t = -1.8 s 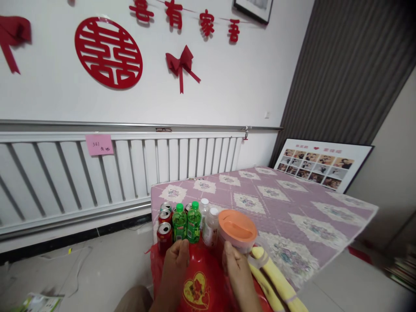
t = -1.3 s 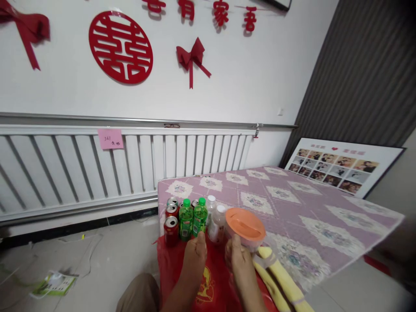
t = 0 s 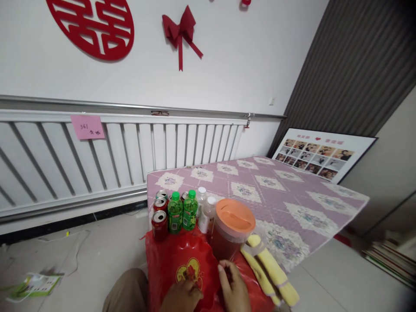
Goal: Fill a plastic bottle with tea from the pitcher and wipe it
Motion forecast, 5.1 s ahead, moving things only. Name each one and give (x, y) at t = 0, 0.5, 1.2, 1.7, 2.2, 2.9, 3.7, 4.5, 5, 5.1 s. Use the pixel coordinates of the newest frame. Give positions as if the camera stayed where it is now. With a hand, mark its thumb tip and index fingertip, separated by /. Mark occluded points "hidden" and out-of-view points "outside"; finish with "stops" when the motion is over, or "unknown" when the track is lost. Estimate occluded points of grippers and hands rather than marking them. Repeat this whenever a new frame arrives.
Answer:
clear plastic bottle: (207, 217) (207, 217) (212, 211) (216, 177) (194, 245) (193, 262) (193, 255) stops
white bottle cap: (211, 200) (211, 200) (214, 198) (199, 169) (187, 221) (193, 243) stops
left hand: outside/(204, 299) (206, 207)/(213, 194) (212, 203)/(218, 196) (203, 175)/(203, 164) (187, 230)/(192, 213) (197, 255)/(196, 243) stops
right hand: (220, 265)/(218, 265) (225, 263)/(222, 267) (225, 263)/(221, 269) (225, 263)/(221, 268) (224, 263)/(220, 268) (222, 263)/(219, 269) (190, 247)/(195, 236) (192, 247)/(190, 233) (191, 247)/(193, 235) (192, 246)/(192, 232)

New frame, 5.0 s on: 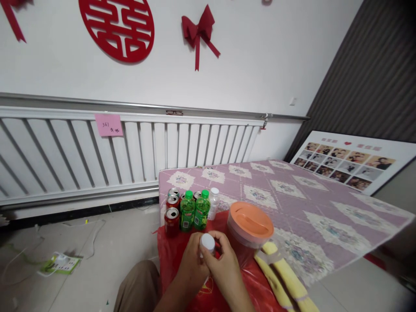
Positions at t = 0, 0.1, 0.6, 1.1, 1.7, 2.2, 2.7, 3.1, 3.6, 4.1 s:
white bottle cap: (207, 241) (207, 241) (207, 241) (213, 238) (240, 275) (261, 280) (258, 281) stops
folded yellow towel: (285, 280) (285, 280) (285, 280) (285, 280) (285, 280) (285, 280) (277, 269) (276, 270) (281, 269) (293, 279)
right hand: (204, 247)/(207, 236) (206, 247)/(206, 232) (205, 246)/(207, 233) (210, 243)/(212, 232) (239, 279)/(237, 266) (262, 282)/(258, 270) (275, 280)/(276, 266) (289, 293)/(276, 268) (286, 283)/(281, 267) (258, 283)/(256, 273)

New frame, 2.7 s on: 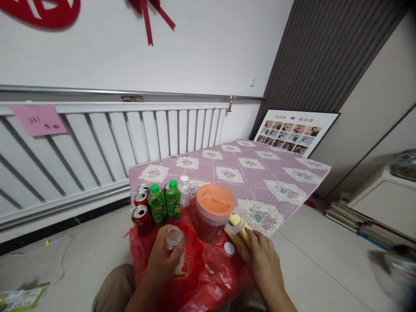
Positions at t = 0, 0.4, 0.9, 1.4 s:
folded yellow towel: (242, 234) (243, 234) (246, 232) (255, 237)
right hand: (240, 243)/(241, 232) (252, 249)/(243, 232) (250, 242)/(246, 230) (228, 249)/(227, 242)

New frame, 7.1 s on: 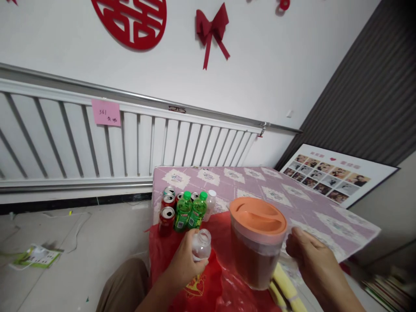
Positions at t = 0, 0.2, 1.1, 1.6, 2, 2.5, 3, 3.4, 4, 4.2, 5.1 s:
pitcher with orange lid: (257, 244) (258, 254) (251, 258) (247, 257) (248, 258) (250, 258) stops
right hand: (292, 227)/(298, 249) (291, 231)/(300, 255) (271, 233)/(279, 252) (264, 230)/(273, 248) (266, 229)/(278, 250) (267, 229)/(278, 248) (267, 226)/(278, 245) stops

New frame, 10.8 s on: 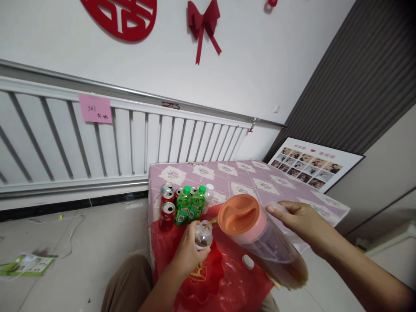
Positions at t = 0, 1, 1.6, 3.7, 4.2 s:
pitcher with orange lid: (260, 239) (259, 239) (259, 240) (248, 230) (239, 217)
right hand: (264, 205)/(281, 221) (262, 205)/(282, 221) (260, 205)/(276, 222) (277, 207)/(284, 227) (264, 217)/(262, 231)

